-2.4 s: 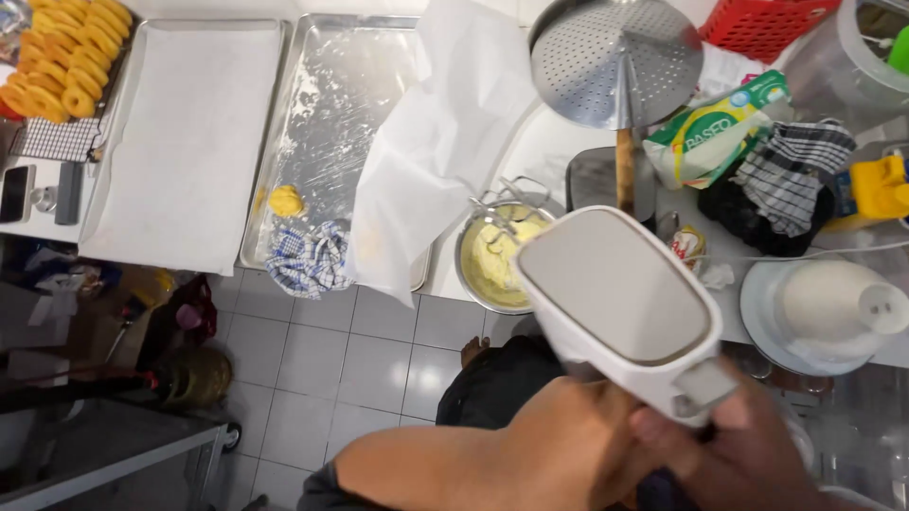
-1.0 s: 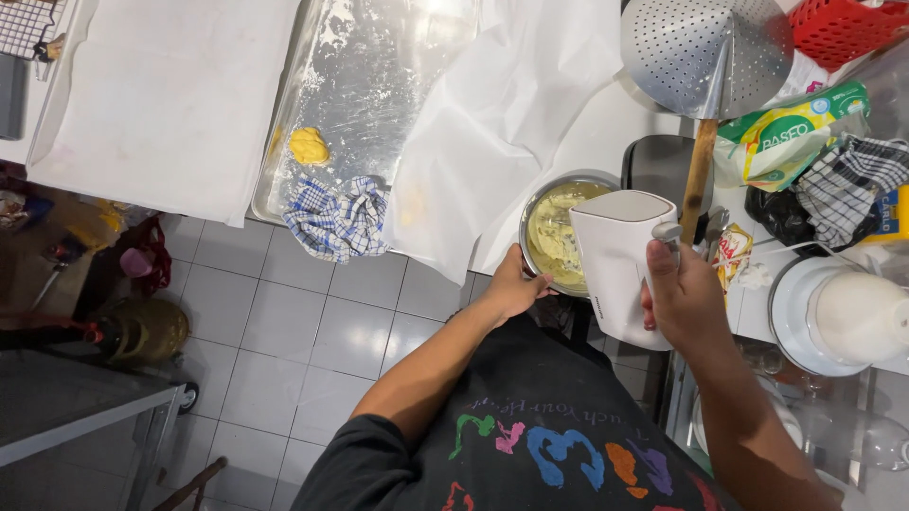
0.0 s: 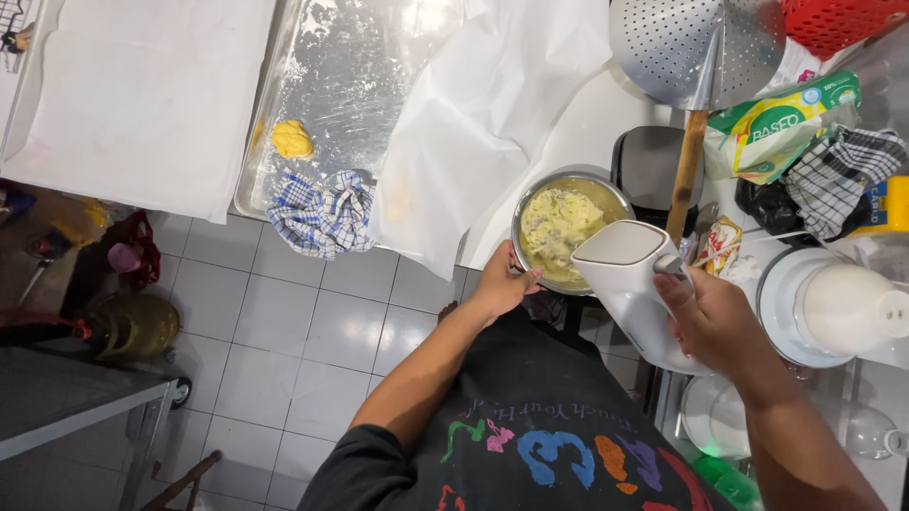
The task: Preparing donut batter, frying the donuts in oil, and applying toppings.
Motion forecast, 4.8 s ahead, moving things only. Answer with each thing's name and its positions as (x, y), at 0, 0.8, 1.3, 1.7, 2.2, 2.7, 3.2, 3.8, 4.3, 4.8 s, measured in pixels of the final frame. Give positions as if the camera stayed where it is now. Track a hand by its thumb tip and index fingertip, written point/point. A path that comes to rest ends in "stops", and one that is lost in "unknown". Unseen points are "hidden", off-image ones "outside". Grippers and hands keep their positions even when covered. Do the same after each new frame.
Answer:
white electric hand mixer: (642, 288) (623, 243) (628, 245) (645, 264) (621, 253) (631, 273) (637, 240) (628, 256) (624, 257) (640, 252)
steel bowl of yellow batter: (572, 231) (574, 234) (574, 234) (575, 236) (575, 238) (576, 240) (576, 238) (580, 244) (585, 247) (586, 248)
right hand: (659, 275)/(673, 314) (645, 225)/(661, 268) (647, 222)/(656, 270) (654, 240)/(670, 275) (633, 231)/(656, 273) (654, 238)/(658, 282) (640, 220)/(670, 228) (621, 250)/(666, 258) (615, 269)/(660, 269) (629, 244)/(674, 262)

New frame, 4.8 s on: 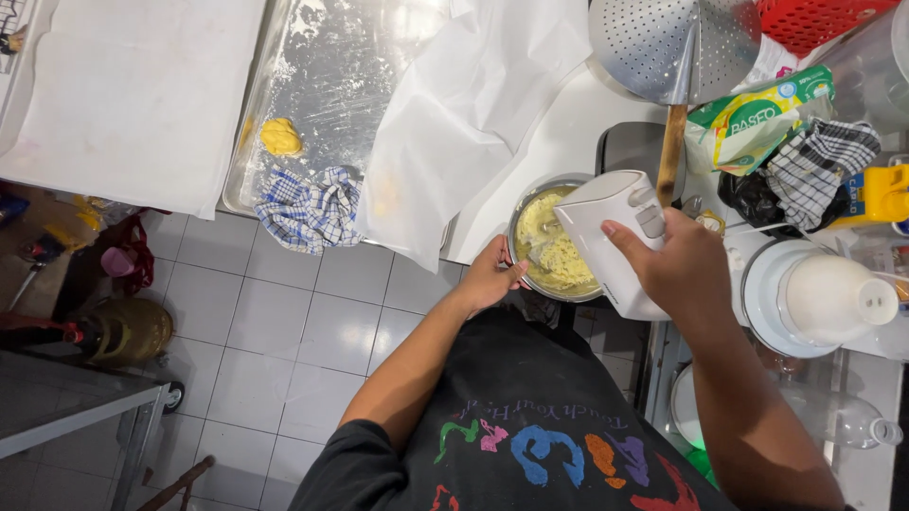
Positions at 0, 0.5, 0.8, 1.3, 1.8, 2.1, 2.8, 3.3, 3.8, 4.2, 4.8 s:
white electric hand mixer: (615, 238) (632, 244) (613, 267) (612, 236) (603, 247) (592, 243) (653, 265) (605, 242) (627, 281) (609, 268) (646, 250)
left hand: (524, 260)/(512, 261) (525, 260)/(507, 263) (519, 253)/(502, 258) (519, 246)/(504, 255) (519, 245)/(508, 254) (524, 246)/(514, 254) (520, 246)/(507, 254) (522, 251)/(521, 258) (514, 234)/(507, 247) stops
right hand: (604, 229)/(649, 247) (614, 246)/(671, 263) (603, 284)/(635, 279) (602, 237)/(642, 249) (593, 254)/(635, 258) (590, 259)/(632, 260) (644, 257)/(678, 256) (589, 233)/(639, 255) (632, 322)/(675, 301) (616, 305)/(642, 279) (635, 242)/(687, 266)

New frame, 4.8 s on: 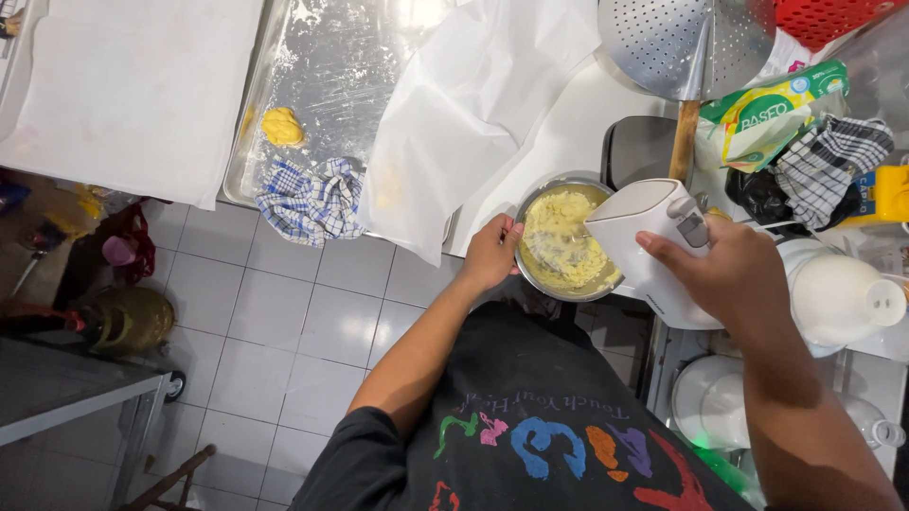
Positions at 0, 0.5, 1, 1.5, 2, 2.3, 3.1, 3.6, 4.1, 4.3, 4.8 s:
white electric hand mixer: (652, 246) (615, 241) (620, 246) (614, 237) (589, 272) (636, 278) (627, 264) (649, 271) (622, 236) (647, 262) (610, 246)
left hand: (521, 226)/(513, 241) (523, 227)/(513, 245) (521, 232)/(517, 247) (521, 242)/(523, 258) (528, 250)/(528, 268) (523, 246)/(521, 265) (519, 241)/(512, 262) (518, 227)/(509, 252) (515, 228)/(516, 252) (516, 228)/(517, 252) (518, 236)/(523, 257)
right hand: (641, 238)/(694, 262) (654, 221)/(641, 251) (628, 238)/(638, 251) (604, 227)/(645, 234) (586, 305)/(635, 300) (631, 285)/(657, 286) (623, 258)/(656, 257) (635, 261)/(677, 266) (617, 228)/(656, 244) (642, 236)/(687, 258) (592, 247)/(631, 245)

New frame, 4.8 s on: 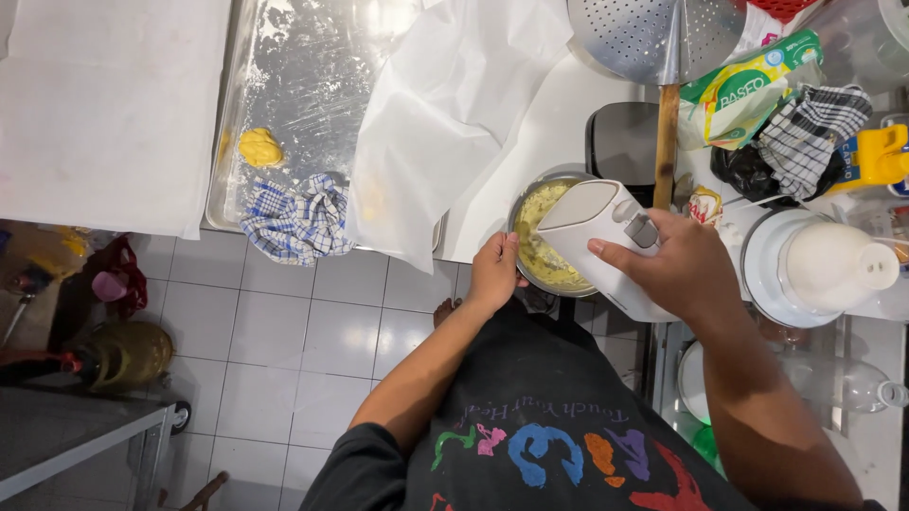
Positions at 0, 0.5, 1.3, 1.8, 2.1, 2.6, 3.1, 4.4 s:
white electric hand mixer: (602, 241) (593, 235) (618, 267) (617, 229) (595, 233) (610, 257) (603, 229) (562, 233)
left hand: (510, 236)/(517, 257) (508, 237)/(518, 257) (511, 239)/(511, 262) (508, 240)/(519, 255) (513, 245)/(525, 255) (493, 230)/(494, 252) (495, 238)/(498, 259) (507, 253)/(520, 264)
right hand: (584, 245)/(624, 238) (574, 235)/(618, 235) (606, 267)/(634, 276) (608, 216)/(646, 231) (581, 230)/(622, 237) (607, 287)/(636, 276) (596, 219)/(637, 240) (547, 228)/(598, 244)

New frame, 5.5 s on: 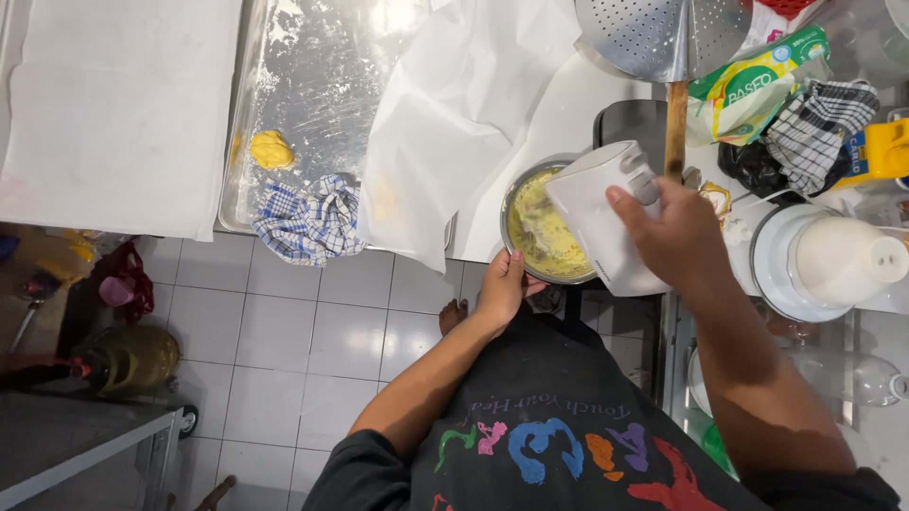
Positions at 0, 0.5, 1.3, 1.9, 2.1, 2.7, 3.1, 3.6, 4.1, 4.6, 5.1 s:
white electric hand mixer: (605, 213) (598, 235) (631, 241) (638, 225) (652, 244) (599, 247) (623, 260) (611, 234) (626, 223) (589, 229) (585, 221)
right hand: (611, 200)/(633, 220) (601, 227)/(634, 243) (629, 235)/(660, 255) (648, 204)/(676, 232) (659, 220)/(694, 253) (602, 233)/(625, 254) (631, 288)/(664, 289) (624, 226)/(650, 255) (631, 197)/(665, 239) (596, 215)/(627, 244) (592, 194)/(620, 229)

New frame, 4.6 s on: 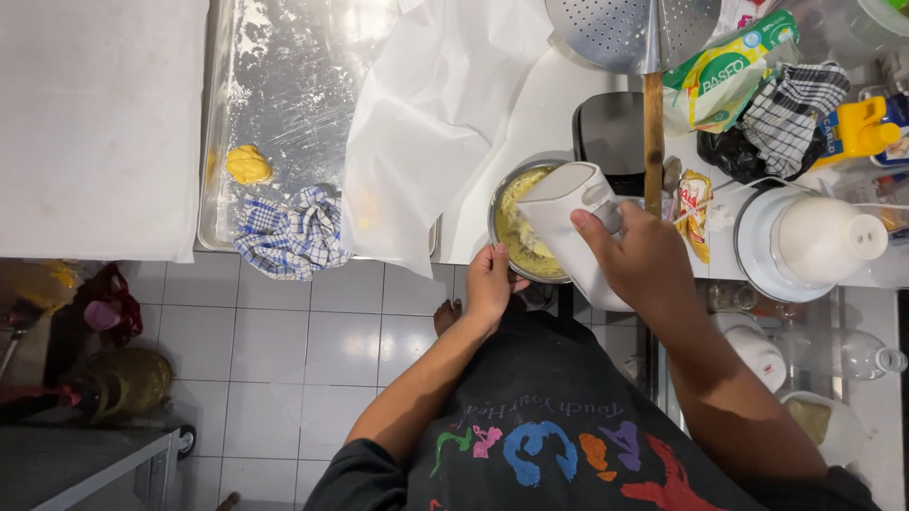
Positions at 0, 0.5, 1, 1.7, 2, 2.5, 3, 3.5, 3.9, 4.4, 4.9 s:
white electric hand mixer: (574, 227) (569, 220) (537, 228) (614, 255) (589, 213) (582, 218) (604, 227) (612, 270) (630, 276) (745, 228) (618, 226)
steel bowl of yellow batter: (544, 221) (542, 221) (548, 218) (541, 221) (536, 219) (538, 219) (539, 218) (536, 217) (525, 228) (518, 240) (494, 291)
left hand: (498, 243)/(511, 260) (500, 248)/(516, 257) (506, 254)/(521, 259) (502, 253)/(516, 253) (495, 248)/(513, 251) (496, 247)/(514, 253) (494, 246)/(512, 254) (491, 245)/(505, 257) (484, 254)/(493, 260) (491, 276)/(484, 278) (451, 322)/(445, 323)
right hand: (579, 214)/(612, 240) (573, 193)/(604, 225) (528, 216)/(567, 236) (621, 246)/(632, 266) (603, 187)/(621, 218) (591, 201)/(614, 227) (621, 201)/(632, 241) (667, 223)/(614, 268) (634, 309)/(648, 320) (811, 264)/(838, 254) (610, 249)/(640, 238)

